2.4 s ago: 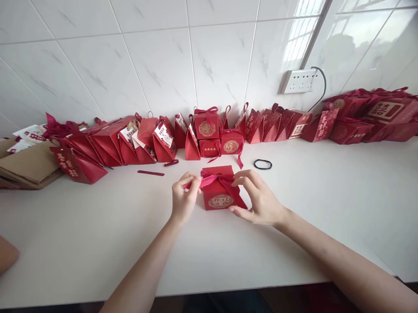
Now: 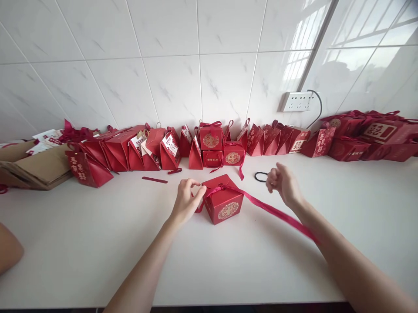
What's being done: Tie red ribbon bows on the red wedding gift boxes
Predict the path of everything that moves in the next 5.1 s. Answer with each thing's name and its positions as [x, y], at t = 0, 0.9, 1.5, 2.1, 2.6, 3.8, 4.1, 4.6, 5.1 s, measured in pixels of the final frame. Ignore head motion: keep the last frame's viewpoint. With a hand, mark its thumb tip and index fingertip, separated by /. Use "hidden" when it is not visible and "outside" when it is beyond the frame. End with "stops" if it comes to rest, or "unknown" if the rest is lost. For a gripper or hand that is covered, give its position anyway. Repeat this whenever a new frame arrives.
red gift box with gold emblem: [224, 200] [224, 201] [224, 200] [225, 201] [224, 207] [224, 207] [225, 207] [242, 224] [239, 225]
red satin ribbon: [223, 187] [223, 187] [223, 187] [223, 189] [224, 194] [224, 196] [225, 196] [241, 210] [236, 209]
left hand: [204, 186]/[200, 189] [204, 182]/[206, 205] [207, 187]/[204, 201] [207, 189]/[203, 198] [209, 190]/[200, 204] [212, 194]/[201, 203] [212, 195]/[201, 205] [226, 211]/[211, 218] [216, 200]/[211, 206]
right hand: [273, 160]/[277, 181] [244, 184]/[250, 200] [243, 187]/[256, 199] [247, 185]/[262, 197] [243, 191]/[255, 208] [243, 200]/[253, 206] [247, 200]/[255, 207] [253, 202]/[253, 211] [235, 200]/[236, 211]

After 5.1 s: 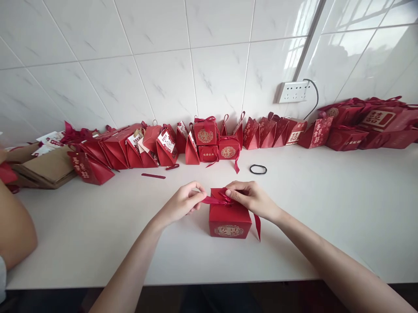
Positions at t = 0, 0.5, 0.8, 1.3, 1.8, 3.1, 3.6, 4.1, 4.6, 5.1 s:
red gift box with gold emblem: [229, 215] [227, 220] [227, 221] [226, 221] [225, 221] [225, 223] [225, 224] [226, 224] [227, 218] [231, 206]
red satin ribbon: [226, 200] [221, 200] [222, 200] [223, 196] [222, 198] [220, 200] [220, 199] [222, 201] [225, 195] [227, 188]
left hand: [207, 193]/[204, 198] [216, 204]/[214, 210] [216, 197]/[217, 206] [224, 188]/[227, 192] [222, 189]/[220, 190] [214, 199]/[216, 210] [223, 199]/[219, 208] [220, 199]/[213, 207] [225, 188]/[219, 197] [222, 181]/[218, 193]
right hand: [224, 191]/[226, 202] [226, 195]/[218, 203] [225, 196]/[220, 193] [225, 198]/[222, 204] [224, 199]/[222, 206] [223, 198]/[224, 201] [223, 199]/[223, 201] [222, 199]/[223, 201] [227, 190]/[229, 193] [230, 184]/[232, 188]

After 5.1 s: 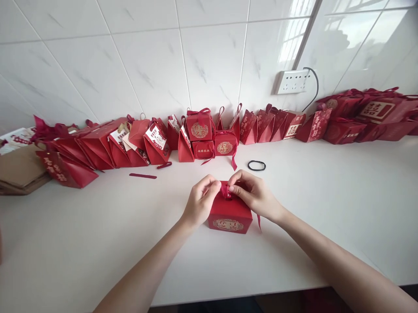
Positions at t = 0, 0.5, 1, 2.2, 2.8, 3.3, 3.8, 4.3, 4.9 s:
left hand: [219, 182]/[215, 195] [216, 181]/[215, 194] [214, 180]/[213, 190] [216, 186]/[211, 193] [219, 187]/[213, 199] [223, 193]/[219, 196] [216, 189]/[207, 197] [215, 190]/[205, 192] [217, 193]/[213, 195]
right hand: [228, 185]/[230, 189] [230, 196]/[229, 195] [234, 187]/[230, 191] [230, 198]/[224, 190] [226, 196]/[224, 199] [227, 196]/[223, 197] [228, 197]/[222, 196] [246, 170]/[250, 187] [235, 195]/[237, 196]

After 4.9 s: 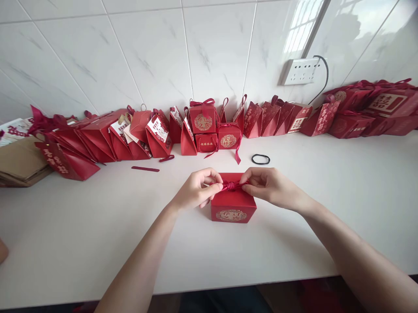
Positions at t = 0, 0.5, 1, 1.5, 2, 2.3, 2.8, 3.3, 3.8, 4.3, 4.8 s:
left hand: [223, 185]/[219, 187] [226, 185]/[218, 190] [225, 189]/[220, 191] [225, 189]/[220, 190] [225, 189]/[220, 191] [226, 190]/[220, 192] [226, 190]/[220, 192] [225, 190]/[221, 191] [225, 190]/[220, 189] [223, 193]/[221, 193] [221, 194]/[228, 194]
right hand: [241, 186]/[243, 188] [241, 185]/[249, 192] [240, 183]/[242, 183] [244, 183]/[240, 184] [242, 184]/[242, 182] [246, 187]/[241, 181] [241, 189]/[239, 184] [239, 181]/[241, 183] [244, 196]/[269, 198] [247, 190]/[264, 200] [252, 193]/[270, 199]

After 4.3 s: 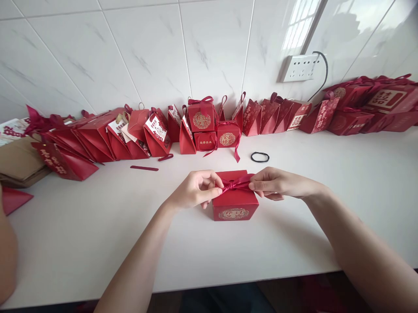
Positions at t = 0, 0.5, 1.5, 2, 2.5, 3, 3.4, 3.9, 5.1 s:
red gift box with gold emblem: [234, 198] [235, 200] [253, 224] [254, 226] [254, 227] [254, 223] [255, 222] [255, 219] [251, 215]
red satin ribbon: [233, 185] [234, 188] [252, 209] [253, 212] [254, 213] [254, 209] [255, 209] [253, 205] [247, 199]
left hand: [222, 192]/[221, 191] [220, 193]/[227, 192] [236, 213]/[242, 211] [237, 213]/[246, 212] [236, 215]/[245, 214] [234, 217]/[248, 211] [236, 218]/[249, 210] [235, 214]/[247, 204] [233, 207]/[248, 193]
right hand: [246, 188]/[263, 198] [251, 191]/[270, 197] [238, 202]/[227, 190] [241, 199]/[227, 196] [243, 196]/[239, 201] [238, 180]/[235, 178] [262, 182]/[273, 195] [267, 192]/[280, 200] [239, 167]/[241, 172]

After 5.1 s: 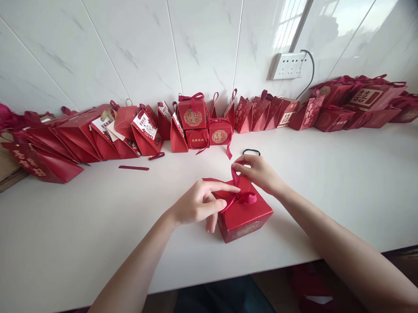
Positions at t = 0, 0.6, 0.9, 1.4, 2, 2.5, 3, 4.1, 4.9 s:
red gift box with gold emblem: [242, 211] [242, 213] [241, 214] [233, 222] [230, 250] [228, 252] [229, 254] [229, 248] [215, 254]
red satin ribbon: [238, 196] [236, 200] [235, 201] [230, 205] [225, 230] [224, 234] [226, 237] [226, 232] [213, 237]
left hand: [224, 205]/[239, 190] [228, 205]/[238, 196] [228, 206]/[236, 196] [219, 210]/[206, 230] [208, 238]/[197, 264] [205, 239]/[191, 266] [203, 241]/[189, 267] [220, 270]/[196, 234] [187, 252]/[196, 234]
right hand: [231, 165]/[233, 169] [252, 167]/[254, 168] [242, 211]/[254, 216] [244, 203]/[254, 216] [248, 221]/[249, 222] [240, 245]/[268, 251] [252, 238]/[265, 243] [266, 209]/[242, 207] [250, 241]/[264, 275]

